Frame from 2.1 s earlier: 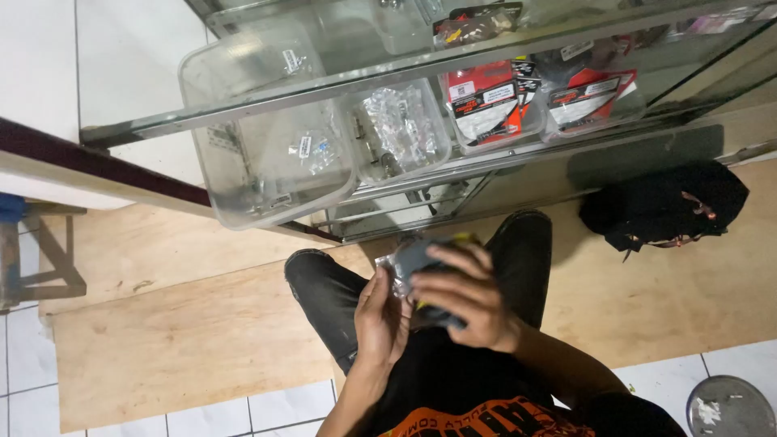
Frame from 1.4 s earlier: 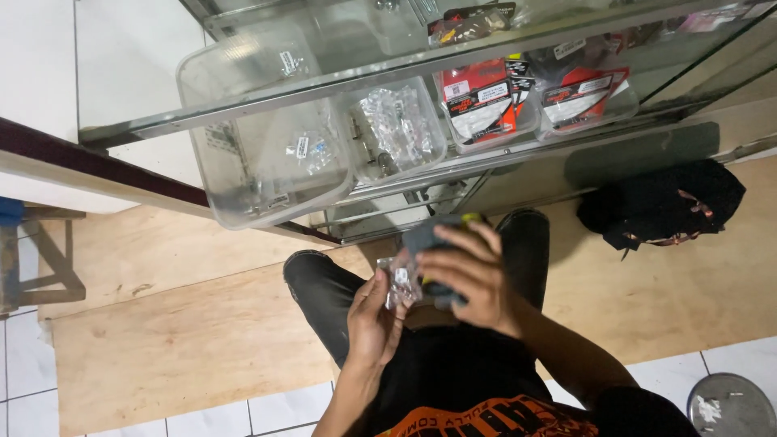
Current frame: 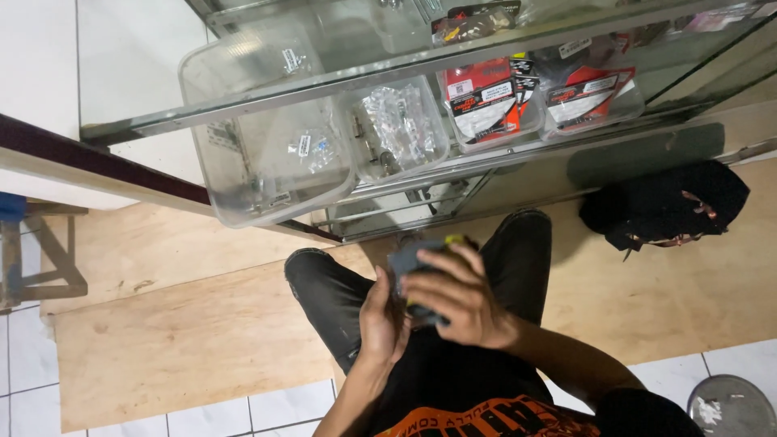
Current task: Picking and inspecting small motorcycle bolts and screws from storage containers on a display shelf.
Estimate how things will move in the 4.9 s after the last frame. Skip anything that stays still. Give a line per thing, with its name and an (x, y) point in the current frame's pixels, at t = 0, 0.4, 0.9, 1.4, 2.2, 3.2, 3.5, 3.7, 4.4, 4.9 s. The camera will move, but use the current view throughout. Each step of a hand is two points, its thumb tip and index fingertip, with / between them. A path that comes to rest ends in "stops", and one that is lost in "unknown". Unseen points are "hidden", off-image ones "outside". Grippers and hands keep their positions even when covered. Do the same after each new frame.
gray and yellow cloth: (425, 272) (426, 266) (444, 255) (442, 262) (421, 322) (447, 319) (449, 270) (449, 266) (430, 280) (427, 289)
small clear packet of bolts: hidden (391, 274) (407, 280) (402, 278) (387, 271) (422, 291) (426, 297) (425, 294) (397, 263) (373, 245)
left hand: (376, 271)/(412, 278) (366, 268)/(412, 259) (385, 272)/(412, 248) (379, 273)/(405, 253) (360, 273)/(380, 238) (404, 283)/(417, 287) (391, 292)/(418, 257) (432, 295)/(415, 257) (400, 275)/(410, 252) (355, 249)/(362, 237)
right hand: (401, 300)/(405, 293) (401, 283)/(401, 282) (428, 279)/(422, 271) (431, 294)/(424, 285) (415, 343)/(409, 331) (452, 323)/(432, 309) (437, 310)/(437, 312) (434, 300)/(427, 299) (426, 319)/(413, 302) (421, 319)/(417, 295)

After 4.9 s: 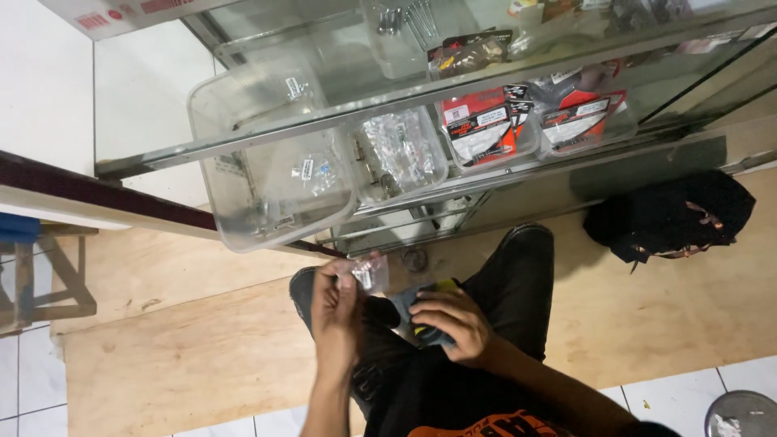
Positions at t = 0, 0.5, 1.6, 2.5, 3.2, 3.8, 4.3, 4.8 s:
gray and yellow cloth: (425, 311) (479, 293) (490, 286) (427, 289) (432, 287) (415, 314) (434, 283) (419, 315)
small clear packet of bolts: (368, 273) hidden (409, 165) stops
small clear packet of blue bolts: (313, 170) (313, 170) (288, 143) (399, 303) (402, 304) (397, 283) (404, 301) (395, 282)
left hand: (350, 276)/(357, 264) (397, 149)/(404, 148) (304, 145)/(298, 142) (364, 314)/(401, 275) (364, 329)/(402, 274) (358, 335)/(394, 280) (372, 323)/(403, 277) (369, 319)/(390, 272)
right hand: (419, 342)/(415, 317) (488, 312)/(478, 286) (498, 301)/(488, 274) (410, 317)/(414, 303) (413, 316)/(417, 299) (400, 345)/(402, 339) (426, 304)/(423, 292) (401, 345)/(401, 339)

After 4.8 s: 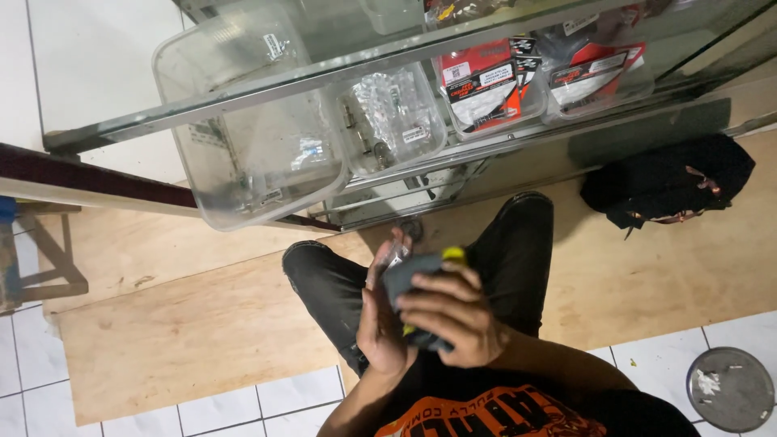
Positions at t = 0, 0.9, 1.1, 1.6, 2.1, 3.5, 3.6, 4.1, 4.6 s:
gray and yellow cloth: (420, 289) (418, 276) (455, 260) (447, 292) (448, 282) (411, 289) (410, 288) (421, 259) (411, 296)
small clear packet of blue bolts: (396, 255) (408, 274) (411, 278) (417, 271) (392, 268) hidden hidden (388, 276) (386, 264)
left hand: (370, 292)/(390, 245) (367, 287)/(406, 250) (386, 280)/(412, 266) (414, 285)/(391, 240) (379, 274)/(391, 239) (362, 287)/(404, 276) (357, 290)/(405, 275) (362, 289)/(397, 251) (356, 291)/(389, 245)
right hand: (402, 320)/(402, 314) (404, 296)/(404, 295) (464, 267)/(445, 251) (462, 296)/(430, 275) (443, 298)/(431, 283) (392, 316)/(392, 309) (392, 313)/(391, 305) (405, 284)/(409, 265) (404, 335)/(391, 326)

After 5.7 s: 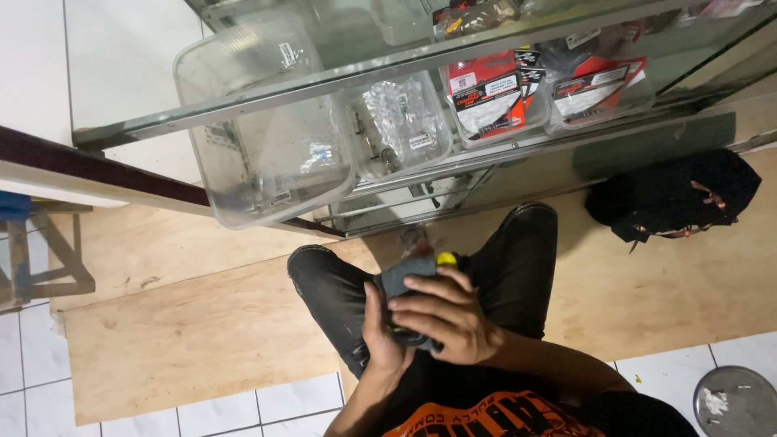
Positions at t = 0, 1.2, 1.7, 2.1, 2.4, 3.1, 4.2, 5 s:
gray and yellow cloth: (415, 289) (428, 267) (442, 253) (437, 254) (429, 259) (417, 290) (442, 257) (434, 309)
left hand: (372, 287)/(412, 281) (365, 282)/(403, 257) (371, 282)/(412, 244) (381, 282)/(418, 261) (373, 281)/(414, 275) (371, 288)/(408, 249) (389, 281)/(407, 272) (400, 300)/(423, 290)
right hand: (396, 321)/(393, 319) (403, 290)/(411, 283) (422, 268)/(427, 264) (413, 271)/(416, 265) (399, 287)/(411, 272) (399, 324)/(397, 324) (424, 273)/(428, 274) (424, 332)/(423, 320)

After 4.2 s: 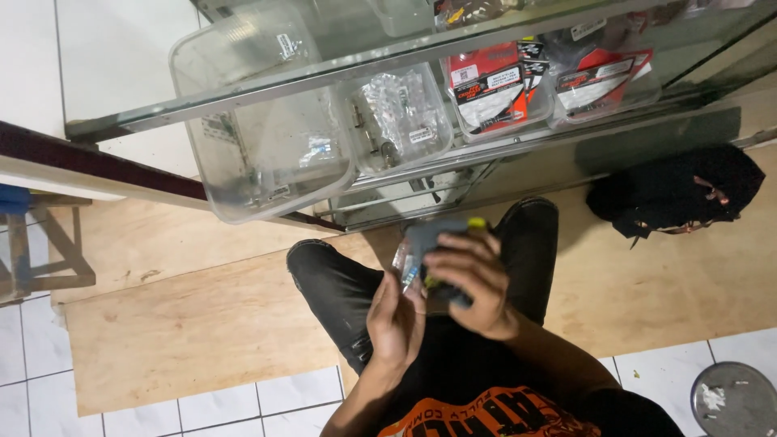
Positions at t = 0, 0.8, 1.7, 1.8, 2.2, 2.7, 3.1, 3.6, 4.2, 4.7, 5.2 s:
gray and yellow cloth: (442, 254) (434, 306) (433, 308) (435, 291) (436, 286) (428, 309) (437, 280) (434, 304) (445, 282) (430, 300) (459, 287)
small clear packet of blue bolts: (408, 269) hidden hidden (414, 303) (411, 289) (412, 291) (412, 292) (402, 291) (413, 295) (412, 300) (412, 304)
left hand: (388, 278)/(407, 269) (399, 297)/(423, 287) (380, 292)/(419, 264) (388, 297)/(420, 265) (395, 295)/(420, 287) (389, 299)/(416, 271) (396, 298)/(412, 304) (389, 298)/(416, 263) (393, 300)/(418, 274) (396, 296)/(423, 284) (416, 309)/(405, 288)
right hand: (424, 270)/(429, 270) (424, 328)/(423, 317) (421, 330)/(418, 320) (426, 306)/(425, 289) (428, 298)/(426, 290) (413, 323)/(412, 321) (421, 299)/(429, 287) (406, 322)/(413, 324) (423, 296)/(433, 287) (411, 322)/(414, 316) (468, 292)/(459, 270)

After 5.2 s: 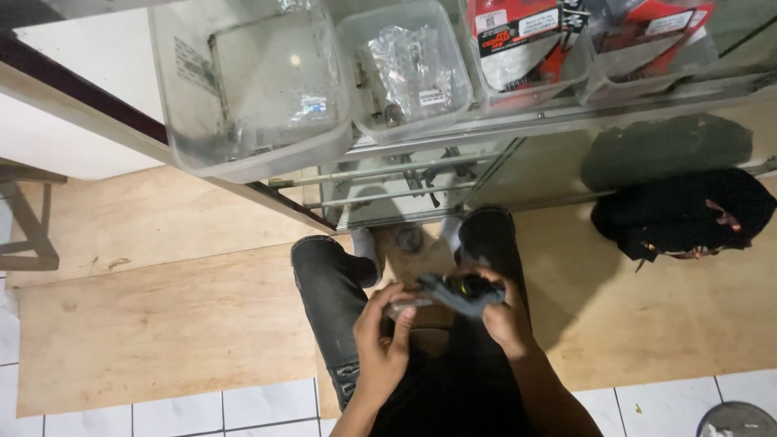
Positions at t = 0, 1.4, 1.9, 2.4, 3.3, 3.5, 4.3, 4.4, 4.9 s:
gray and yellow cloth: (461, 293) (454, 348) (437, 289) (446, 246) (424, 256) (425, 256) (424, 264) (422, 269) (421, 269)
small clear packet of blue bolts: (410, 303) (428, 320) (401, 299) (403, 299) (414, 48) (420, 57) (438, 78) stops
left hand: (414, 309)/(404, 285) (422, 327)/(423, 321) (410, 310)/(404, 284) (401, 314)/(392, 279) (409, 64)/(410, 42) (407, 54)/(412, 38) (266, 75)/(267, 72) (257, 121)/(255, 118) (329, 112)/(326, 108)
right hand: (471, 299)/(463, 274) (475, 359)/(440, 333) (416, 312)/(425, 302) (450, 258)/(443, 244) (416, 253)/(415, 249) (415, 261)/(416, 244) (420, 276)/(420, 258) (426, 277)/(419, 259) (420, 276)/(416, 263)

